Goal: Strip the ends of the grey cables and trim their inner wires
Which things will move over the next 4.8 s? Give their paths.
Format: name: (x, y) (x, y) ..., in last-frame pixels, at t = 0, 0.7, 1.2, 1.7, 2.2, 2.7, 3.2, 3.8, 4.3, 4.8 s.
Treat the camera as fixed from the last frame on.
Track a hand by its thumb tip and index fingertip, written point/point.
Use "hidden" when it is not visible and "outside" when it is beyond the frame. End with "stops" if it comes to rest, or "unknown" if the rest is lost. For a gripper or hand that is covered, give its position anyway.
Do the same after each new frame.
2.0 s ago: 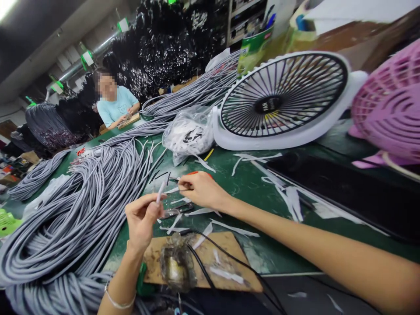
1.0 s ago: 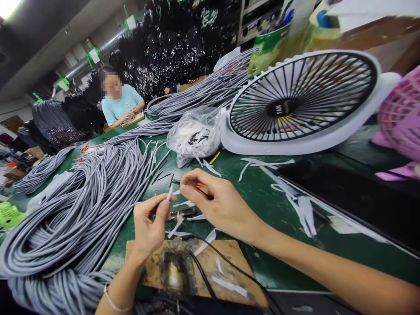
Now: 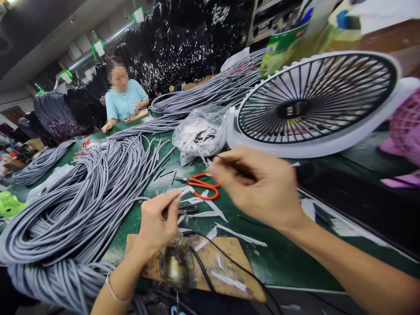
black thread snips: (186, 210) (186, 210) (186, 210) (186, 210) (186, 210) (177, 212) (171, 213) (178, 183) (181, 185) (189, 193)
grey cable: (176, 199) (179, 198) (177, 194) (160, 187) (179, 195) (177, 200) (168, 188) (164, 187) (168, 191) (177, 198)
white wrapping strip: hidden hidden hidden (178, 179) (195, 187) (192, 218) (185, 188) hidden hidden (307, 183)
left hand: (177, 200)/(187, 196) (179, 199)/(185, 200) (180, 197)/(184, 198) (167, 192)/(165, 178) (182, 199)/(185, 195) (175, 198)/(180, 194) (169, 191)/(174, 182) (167, 189)/(170, 183) (171, 191)/(174, 189) (189, 198)/(189, 200)
right hand: (207, 168)/(208, 175) (189, 194)/(192, 201) (194, 187)/(199, 194) (190, 176)/(191, 176) (182, 187)/(185, 191) (183, 206)/(185, 214) (177, 211)/(179, 214) (181, 187)/(185, 181) (182, 188)/(186, 188) (194, 191)/(188, 197)

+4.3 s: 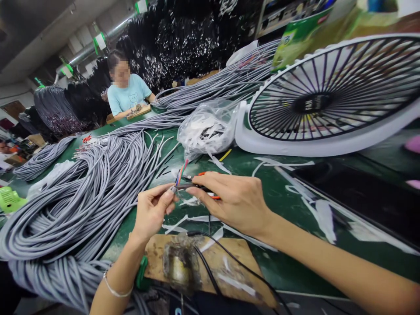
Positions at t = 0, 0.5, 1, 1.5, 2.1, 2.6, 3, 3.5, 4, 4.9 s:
orange-handled scissors: (205, 182) (205, 182) (205, 182) (205, 182) (205, 182) (205, 182) (202, 185) (202, 192) (193, 196) (203, 184)
black thread snips: (190, 184) (200, 193) (199, 195) (199, 194) (203, 181) (201, 179) (189, 218) stops
grey cable: (173, 190) (183, 197) (175, 188) (170, 197) (174, 188) (167, 185) (169, 189) (167, 197) (174, 199) (83, 215)
left hand: (178, 190)/(180, 188) (196, 198)/(195, 199) (180, 188)/(178, 190) (170, 183)/(171, 189) (180, 188)/(171, 187) (172, 185)/(167, 188) (171, 190)/(174, 193) (166, 195)/(174, 198) (178, 197)/(175, 212) (85, 209)/(97, 198)
right hand: (189, 187)/(192, 187) (201, 190)/(195, 196) (188, 191)/(187, 198) (184, 190)/(184, 198) (187, 182)/(202, 193) (207, 182)/(201, 180) (210, 186)/(206, 184) (189, 189)/(205, 190) (189, 194)/(192, 196) (198, 179)/(205, 182)

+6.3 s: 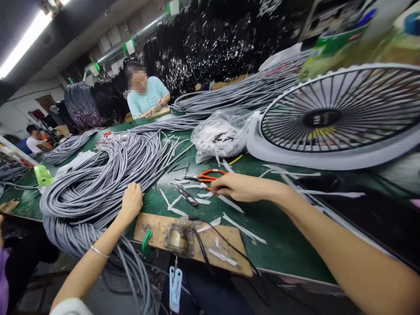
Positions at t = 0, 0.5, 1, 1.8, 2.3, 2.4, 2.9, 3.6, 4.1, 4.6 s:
grey cable: hidden hidden (137, 167) (199, 180) (197, 178) (198, 176) (188, 171) (191, 174) (186, 175) (192, 177)
right hand: (219, 191)/(217, 201) (207, 172)/(206, 176) (195, 174)/(190, 169) (202, 162)/(203, 172) (199, 164)/(202, 176) (199, 163)/(201, 175) (203, 174)/(199, 180) (201, 175)/(198, 182) (203, 175)/(204, 180) (201, 174)/(201, 184)

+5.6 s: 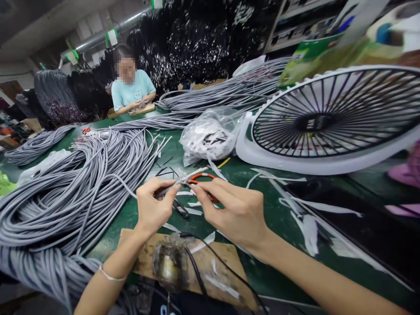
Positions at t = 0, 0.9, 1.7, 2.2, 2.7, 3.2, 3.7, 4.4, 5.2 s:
left hand: (178, 185)/(179, 185) (171, 184)/(173, 184) (178, 185)/(181, 189) (180, 189)/(184, 192) (173, 184)/(179, 184) (176, 186)/(181, 185) unknown
right hand: (195, 184)/(196, 190) (188, 203)/(186, 211) (191, 184)/(191, 197) (191, 189)/(188, 192) (186, 213)/(180, 218) (193, 183)/(191, 189) (180, 227)/(178, 235) (189, 185)/(188, 194) (187, 203)/(183, 209)

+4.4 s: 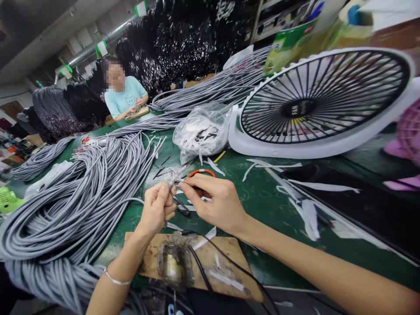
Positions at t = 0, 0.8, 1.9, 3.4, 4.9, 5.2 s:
grey cable: (171, 184) (172, 188) (162, 188) (182, 200) (176, 197) (174, 196)
left hand: (172, 183)/(171, 195) (173, 184)/(169, 196) (163, 189)/(162, 194) (181, 204)/(188, 209) (171, 195)/(177, 192) (172, 197)/(173, 195)
right hand: (182, 184)/(183, 193) (180, 202)/(178, 209) (188, 173)/(188, 184) (192, 172)/(190, 183) (180, 192)/(184, 205) (181, 190)/(186, 203)

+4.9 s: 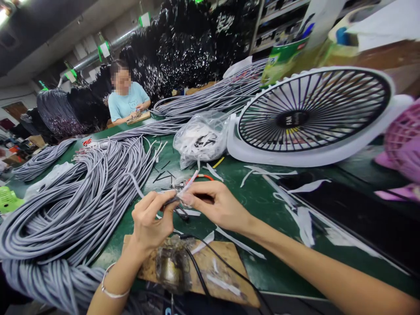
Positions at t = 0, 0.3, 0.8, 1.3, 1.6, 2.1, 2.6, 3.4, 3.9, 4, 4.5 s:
grey cable: (175, 199) (174, 199) (166, 194) (173, 203) (174, 200) (157, 200) (158, 197) (176, 197) (180, 201) (177, 197) (174, 210)
left hand: (171, 198)/(177, 195) (171, 200)/(173, 198) (160, 199)/(176, 199) (178, 205)/(155, 209) (181, 209)/(166, 187) (147, 187)/(154, 197) (152, 184)/(157, 193) (182, 199)/(184, 191) (188, 203)/(190, 202) (183, 201)/(181, 201) (205, 222)/(193, 221)
right hand: (179, 195)/(184, 208) (180, 193)/(185, 206) (199, 208)/(207, 222) (183, 209)/(174, 180) (175, 202)/(179, 203) (178, 186)/(182, 190) (182, 200)/(182, 204) (189, 191)/(182, 197) (201, 176)/(205, 184) (208, 159)/(207, 167) (180, 195)/(174, 203)

